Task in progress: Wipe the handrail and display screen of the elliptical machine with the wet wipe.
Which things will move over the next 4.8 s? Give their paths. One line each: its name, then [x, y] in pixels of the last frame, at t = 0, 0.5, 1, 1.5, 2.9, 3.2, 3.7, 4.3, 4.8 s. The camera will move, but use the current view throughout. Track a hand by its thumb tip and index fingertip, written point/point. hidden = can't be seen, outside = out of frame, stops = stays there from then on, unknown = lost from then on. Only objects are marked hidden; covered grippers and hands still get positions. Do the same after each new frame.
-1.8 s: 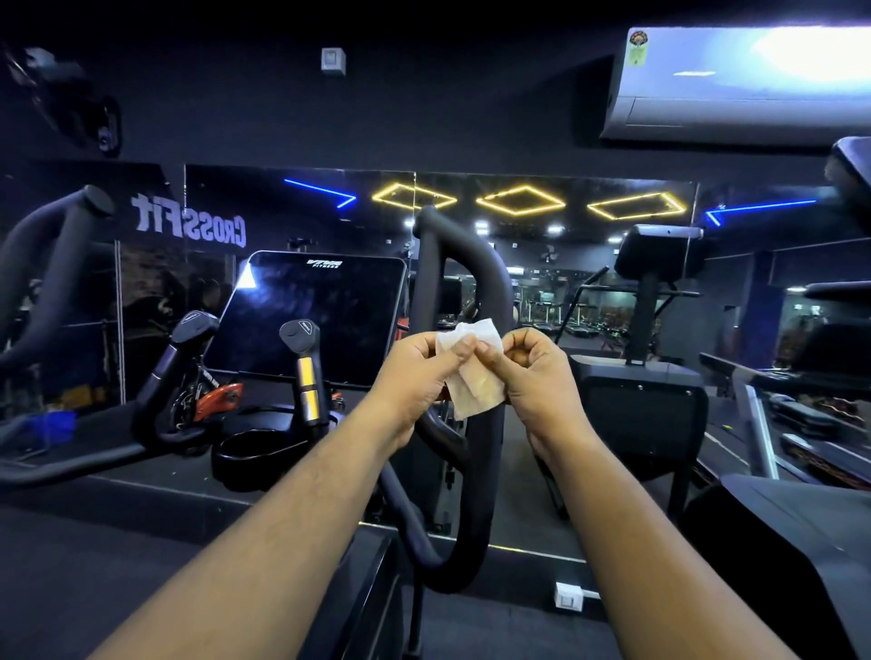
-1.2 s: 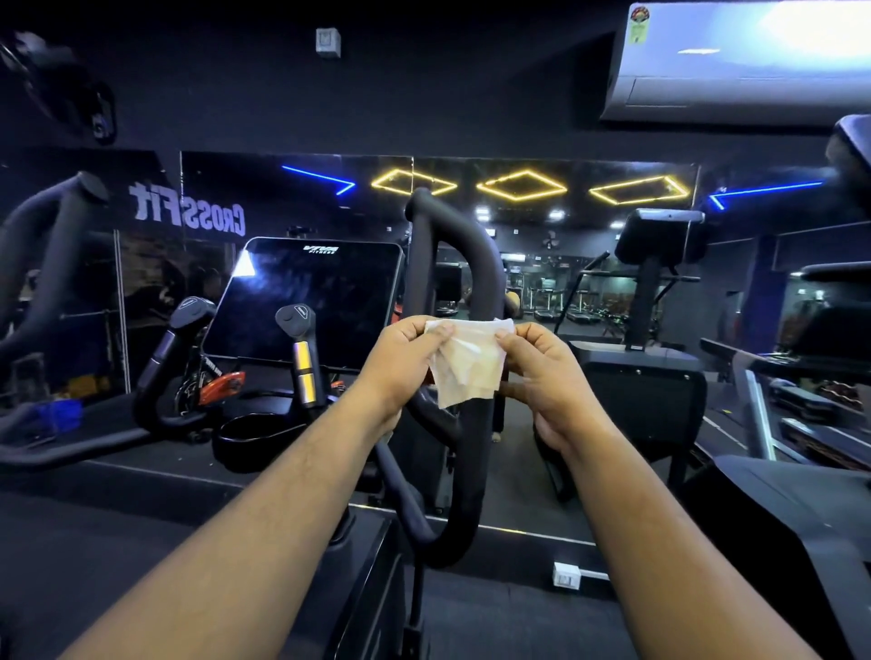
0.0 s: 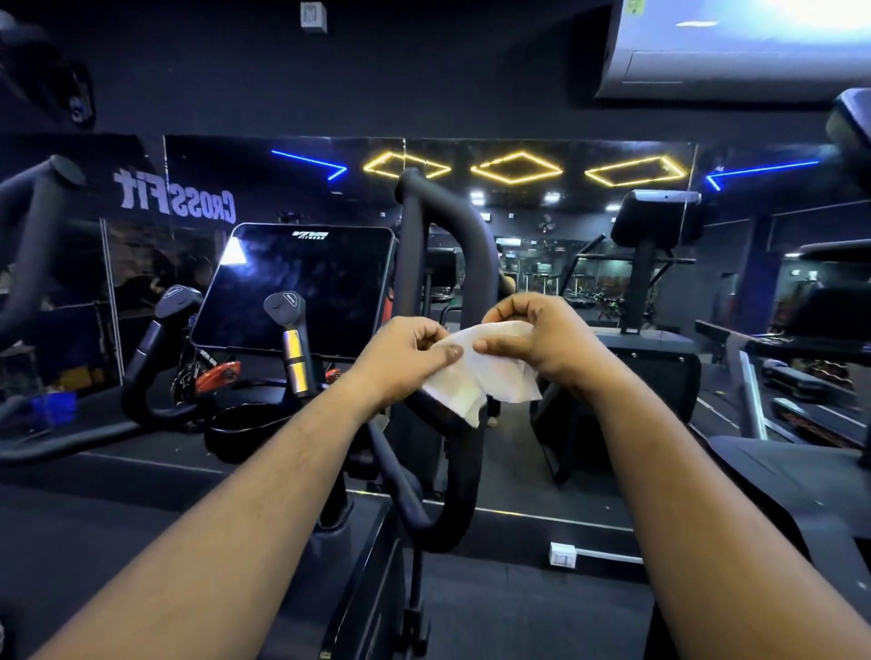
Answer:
white wet wipe: [480, 370] [455, 355] [464, 357] [483, 208] [467, 260] [472, 284] [481, 267] [467, 275] [463, 308]
left hand: [456, 350]/[451, 359] [437, 320]/[464, 340] [460, 337]/[460, 317] [443, 317]/[413, 259] [431, 343]/[408, 280] stops
right hand: [474, 350]/[486, 332] [456, 372]/[455, 350] [458, 353]/[461, 338] [508, 230]/[495, 198] [460, 295]/[461, 250] [468, 335]/[454, 304] [506, 304]/[481, 268] [458, 312]/[463, 263] [473, 340]/[464, 307]

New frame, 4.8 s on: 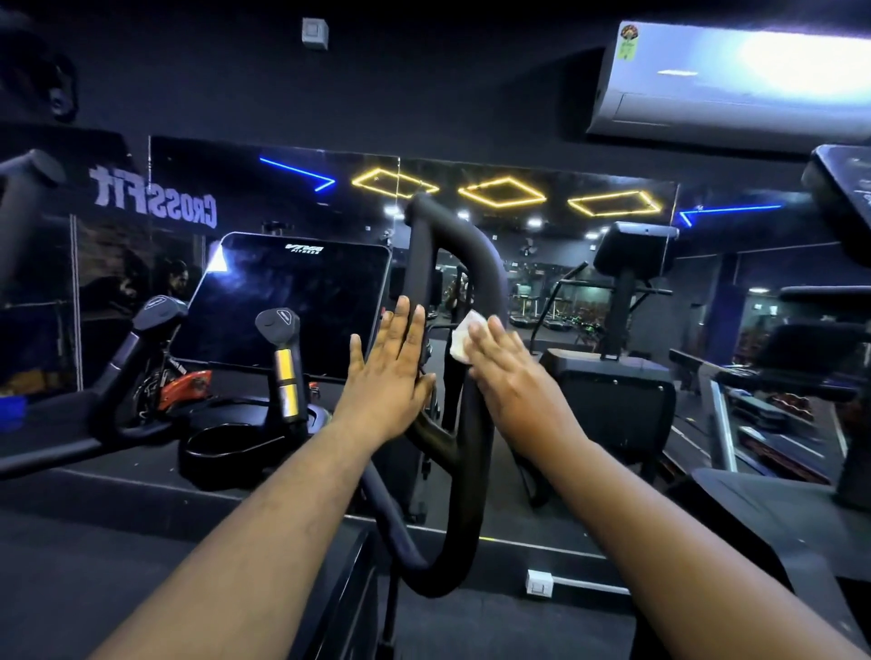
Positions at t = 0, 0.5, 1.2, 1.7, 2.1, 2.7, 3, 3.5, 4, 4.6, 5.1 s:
white wet wipe: [471, 336] [462, 386] [445, 379] [416, 272] [409, 302] [427, 439] [464, 403] [477, 416] [471, 487] [487, 524] [493, 408]
left hand: [433, 374]/[415, 308] [424, 387]/[404, 329] [417, 407]/[403, 344] [412, 406]/[365, 335] [412, 413]/[365, 329] [409, 470]/[382, 356] [432, 475]/[402, 365] [444, 458]/[405, 371] [434, 443]/[407, 378] [467, 469]/[446, 405] [469, 468]/[455, 407]
right hand: [481, 370]/[472, 336] [495, 408]/[465, 379] [480, 395]/[453, 368] [451, 299]/[418, 263] [433, 328]/[390, 293] [444, 478]/[420, 451] [495, 428]/[468, 399] [500, 457]/[472, 418] [469, 523]/[478, 467] [486, 554]/[490, 507] [487, 412]/[487, 389]

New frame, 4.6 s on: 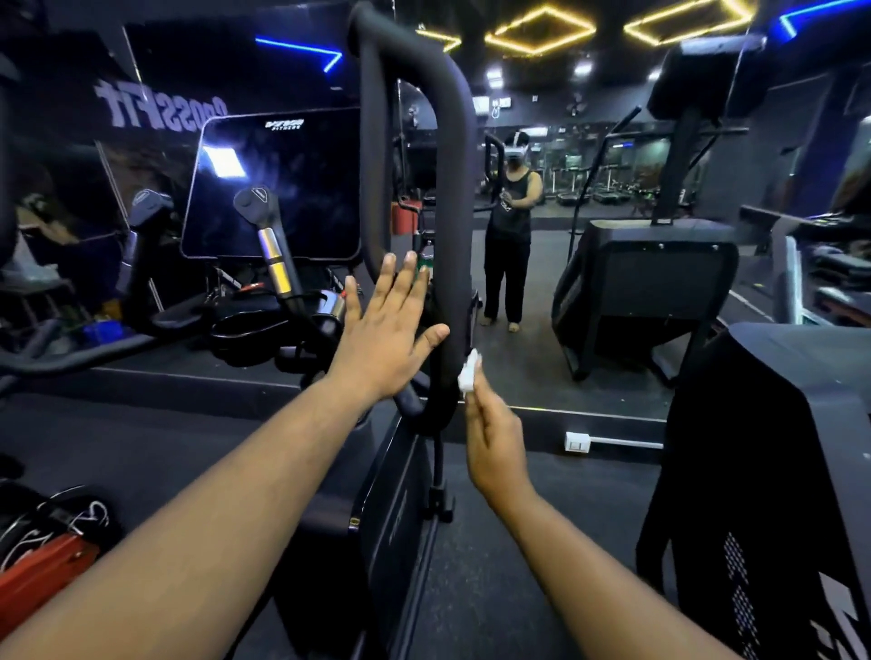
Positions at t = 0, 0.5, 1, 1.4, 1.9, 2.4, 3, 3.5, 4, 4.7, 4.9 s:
white wet wipe: [470, 372] [469, 261] [479, 175] [474, 244] [450, 374] [435, 399] [414, 401] [397, 373] [374, 328] [371, 320] [365, 321]
left hand: [442, 321]/[418, 262] [442, 320]/[425, 262] [453, 306]/[424, 225] [465, 305]/[429, 232] [463, 361]/[441, 311] [460, 417]/[432, 373] [447, 407]/[448, 375] [446, 419]/[430, 372] [418, 381]/[386, 348] [401, 357]/[373, 318] [404, 356]/[375, 317]
right hand: [469, 397]/[473, 357] [459, 264]/[465, 244] [456, 160]/[442, 168] [468, 249]/[448, 232] [452, 386]/[427, 375] [447, 414]/[425, 386] [437, 427]/[408, 403] [423, 405]/[390, 374] [393, 355]/[367, 330] [386, 348]/[367, 318] [383, 348]/[360, 317]

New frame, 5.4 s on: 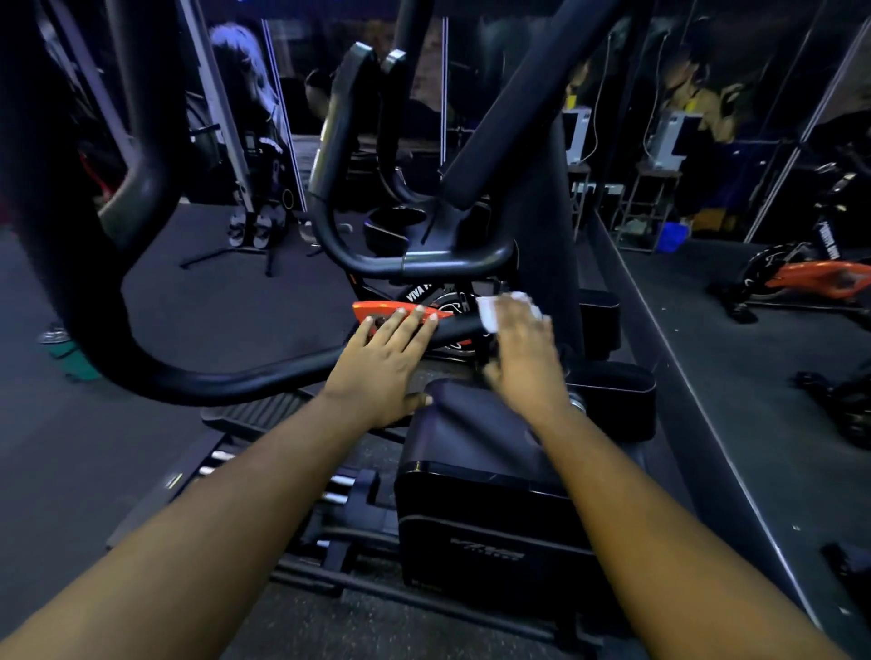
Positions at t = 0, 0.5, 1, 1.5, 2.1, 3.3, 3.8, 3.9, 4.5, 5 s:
white wet wipe: [504, 312] [389, 339] [344, 365] [232, 388] [133, 365] [52, 323] [93, 212] [99, 205] [127, 65] outside
left hand: [435, 392]/[431, 308] [296, 442]/[289, 359] [199, 445]/[197, 378] [152, 407]/[116, 346] [97, 379]/[97, 310] [55, 298]/[67, 303] [121, 195]/[127, 199] [124, 197]/[139, 201] [170, 107]/[205, 86] [156, 86]/[200, 40]
right hand: [494, 367]/[502, 301] [386, 396]/[381, 322] [305, 424]/[333, 356] [208, 445]/[220, 372] [142, 404]/[110, 352] [104, 380]/[49, 306] [106, 275]/[128, 212] [87, 263]/[139, 210] [177, 165]/[133, 53] [165, 72]/outside

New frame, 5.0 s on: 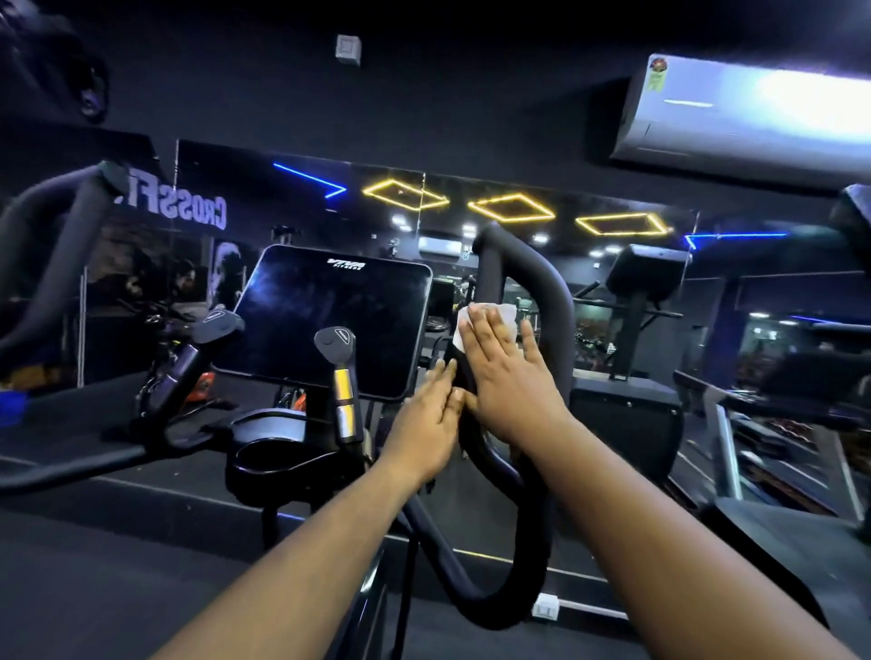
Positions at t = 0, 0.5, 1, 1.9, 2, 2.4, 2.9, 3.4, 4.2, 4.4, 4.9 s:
white wet wipe: [486, 325] [483, 331] [481, 340] [493, 458] [488, 443] [514, 457] [482, 489] [364, 445] [355, 394] [352, 356] [355, 338]
left hand: [459, 389]/[451, 357] [396, 423]/[380, 367] [396, 432]/[378, 371] [398, 437]/[379, 377] [398, 438]/[380, 376] [398, 438]/[379, 377] [394, 441]/[379, 379] [336, 465]/[336, 405] [309, 403]/[312, 360] [305, 381]/[303, 341] [293, 371]/[290, 338]
right hand: [456, 380]/[469, 314] [449, 379]/[469, 323] [439, 396]/[468, 332] [477, 513]/[501, 452] [456, 501]/[486, 434] [463, 526]/[522, 453] [497, 533]/[480, 483] [378, 467]/[368, 431] [327, 447]/[340, 399] [319, 401]/[337, 355] [317, 372]/[326, 332]

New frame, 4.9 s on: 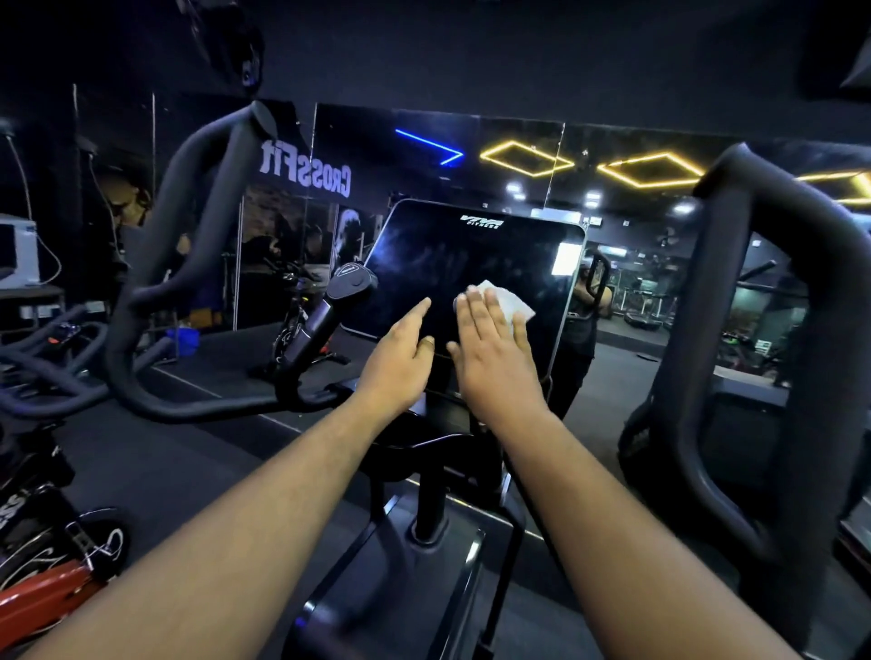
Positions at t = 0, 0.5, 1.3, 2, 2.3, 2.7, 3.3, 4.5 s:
white wet wipe: [502, 305] [496, 415] [490, 472] [507, 369] [499, 306] [437, 342] [341, 281] [285, 367]
left hand: [428, 338]/[425, 299] [473, 357]/[452, 302] [489, 392]/[493, 332] [453, 361]/[460, 308] [414, 357]/[419, 305] [357, 357]/[351, 301] [312, 373]/[312, 315] [260, 412]/[252, 346]
right hand: [455, 342]/[468, 296] [465, 442]/[494, 399] [452, 455]/[493, 423] [463, 397]/[481, 349] [451, 341]/[463, 284] [427, 370]/[413, 320] [345, 318]/[335, 290] [313, 380]/[290, 346]

